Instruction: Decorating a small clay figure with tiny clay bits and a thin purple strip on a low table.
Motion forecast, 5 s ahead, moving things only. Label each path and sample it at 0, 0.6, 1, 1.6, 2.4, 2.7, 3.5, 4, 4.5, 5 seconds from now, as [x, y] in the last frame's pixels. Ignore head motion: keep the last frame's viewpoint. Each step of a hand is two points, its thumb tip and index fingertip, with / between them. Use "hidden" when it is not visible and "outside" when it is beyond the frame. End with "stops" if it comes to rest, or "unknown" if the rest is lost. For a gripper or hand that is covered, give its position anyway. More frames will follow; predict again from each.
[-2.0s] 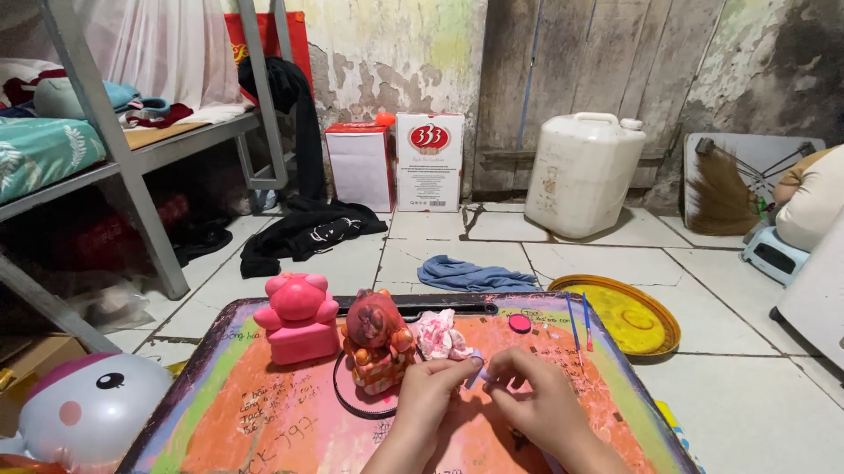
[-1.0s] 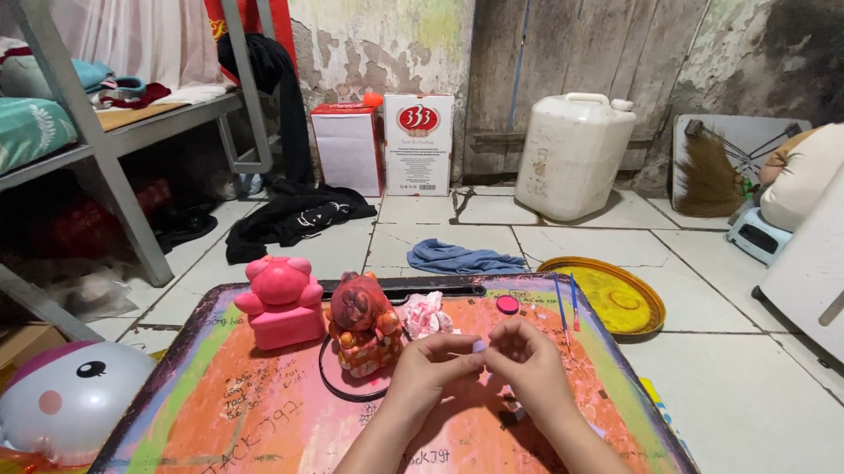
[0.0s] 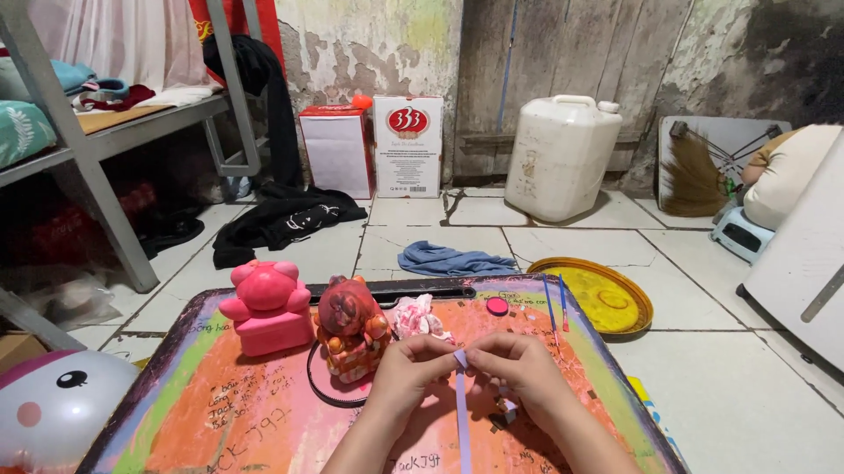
thin purple paper strip: [462, 402] [465, 397] [470, 403] [466, 397] [481, 411] [472, 405] [472, 411] [465, 402] [459, 412] [467, 406]
left hand: [464, 358]/[459, 355] [470, 373]/[473, 345] [468, 360]/[467, 360] [458, 349]/[459, 344] [468, 358]/[464, 361] [461, 356]/[461, 353] [465, 357]/[463, 360] [457, 353]/[459, 349] [466, 365]/[467, 367] [470, 362]/[465, 359]
right hand: [467, 357]/[466, 359] [488, 337]/[486, 349] [475, 352]/[473, 362] [463, 368]/[460, 348] [469, 354]/[470, 358] [458, 376]/[454, 348] [467, 358]/[467, 360] [461, 369]/[463, 367] [468, 361]/[468, 369] [485, 353]/[476, 350]

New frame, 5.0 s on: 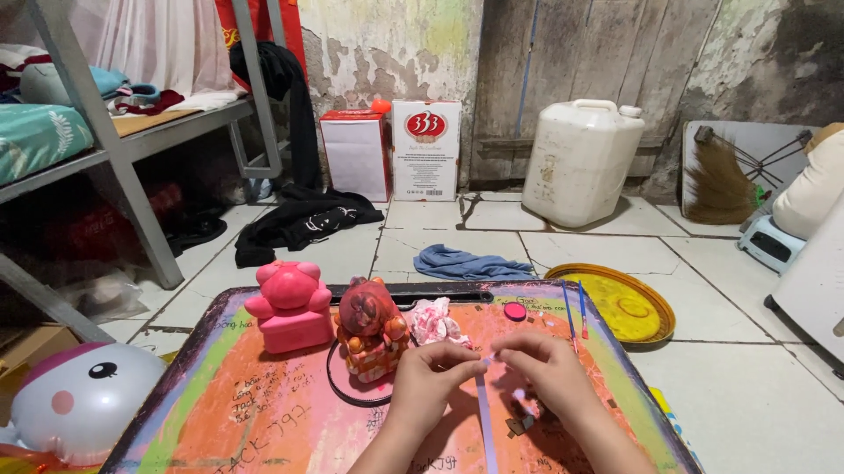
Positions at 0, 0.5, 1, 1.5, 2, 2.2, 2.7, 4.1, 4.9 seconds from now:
thin purple paper strip: [484, 408] [491, 414] [491, 421] [497, 412] [502, 420] [504, 424] [495, 425] [483, 419] [504, 423]
left hand: [487, 365]/[483, 361] [487, 366]/[487, 364] [482, 363]/[483, 364] [473, 356]/[474, 358] [473, 372]/[462, 363] [475, 370]/[460, 364] [476, 365]/[463, 357] [467, 361]/[468, 364] [474, 370]/[468, 362]
right hand: [502, 356]/[493, 353] [493, 360]/[489, 374] [482, 361]/[484, 372] [471, 368]/[477, 365] [487, 371]/[477, 368] [478, 384]/[476, 392] [479, 381]/[476, 380] [482, 371]/[477, 367] [479, 374]/[475, 376]

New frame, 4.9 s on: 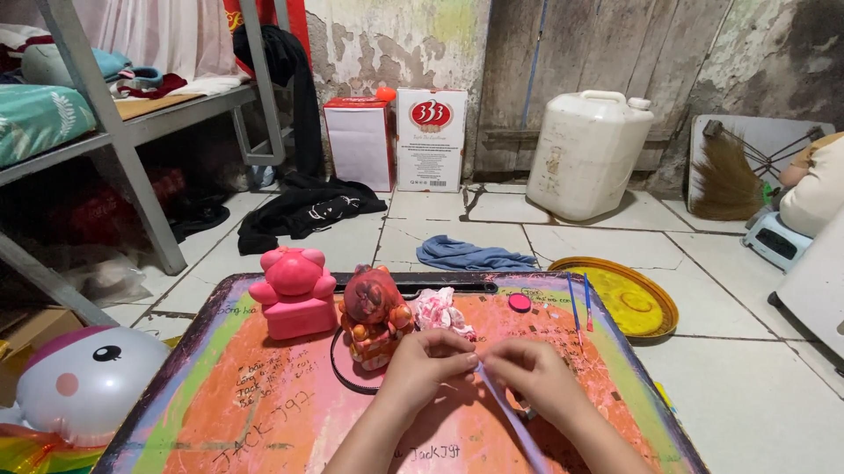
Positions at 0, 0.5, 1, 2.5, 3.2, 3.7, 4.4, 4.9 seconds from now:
thin purple paper strip: [508, 413] [482, 410] [475, 416] [499, 411] [467, 407] [479, 408] [500, 374] [500, 393]

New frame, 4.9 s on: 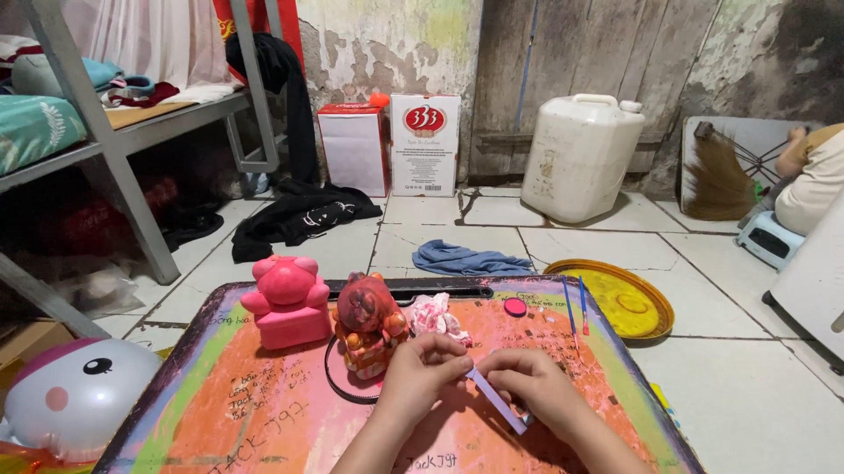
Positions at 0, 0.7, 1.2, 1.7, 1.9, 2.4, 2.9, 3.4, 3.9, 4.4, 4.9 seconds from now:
thin purple paper strip: [496, 399] [469, 403] [492, 406] [493, 397] [489, 395] [482, 358] [484, 387] [472, 387] [487, 400] [480, 388] [475, 368]
left hand: [474, 362]/[465, 356] [480, 373]/[480, 371] [484, 378]/[494, 365] [481, 371]/[485, 363] [475, 367]/[476, 367] [476, 368]/[477, 368] [476, 365]/[471, 359] [477, 373]/[473, 361] [487, 391]/[488, 378] [480, 377]/[483, 366] [473, 365]/[471, 362]
right hand: [485, 379]/[472, 381] [483, 371]/[474, 371] [485, 376]/[490, 385] [483, 370]/[483, 379] [482, 369]/[477, 374] [477, 375]/[483, 371] [477, 383]/[474, 381] [474, 374]/[479, 373] [483, 388]/[490, 396] [482, 379]/[481, 386] [476, 380]/[478, 376]

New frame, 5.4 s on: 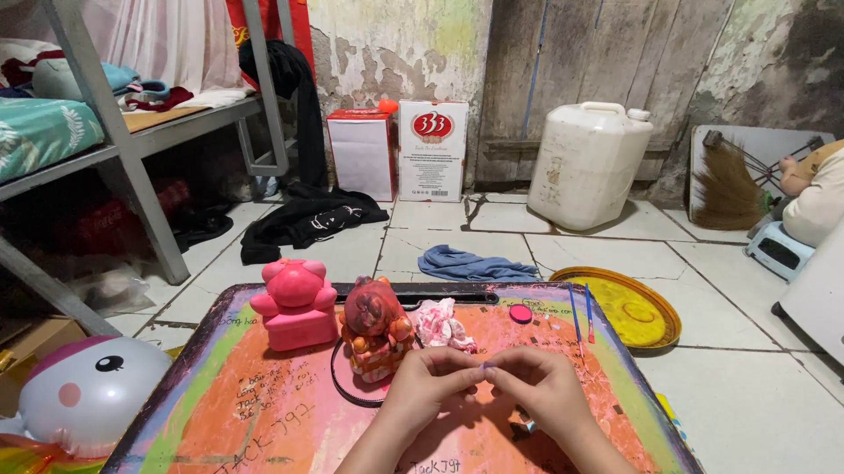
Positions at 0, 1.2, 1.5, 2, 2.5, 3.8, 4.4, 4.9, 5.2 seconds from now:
right hand: [487, 373]/[485, 370] [489, 373]/[490, 385] [492, 370]/[487, 377] [489, 366]/[482, 377] [486, 366]/[485, 379] [485, 381]/[489, 388] [482, 375]/[478, 369] stops

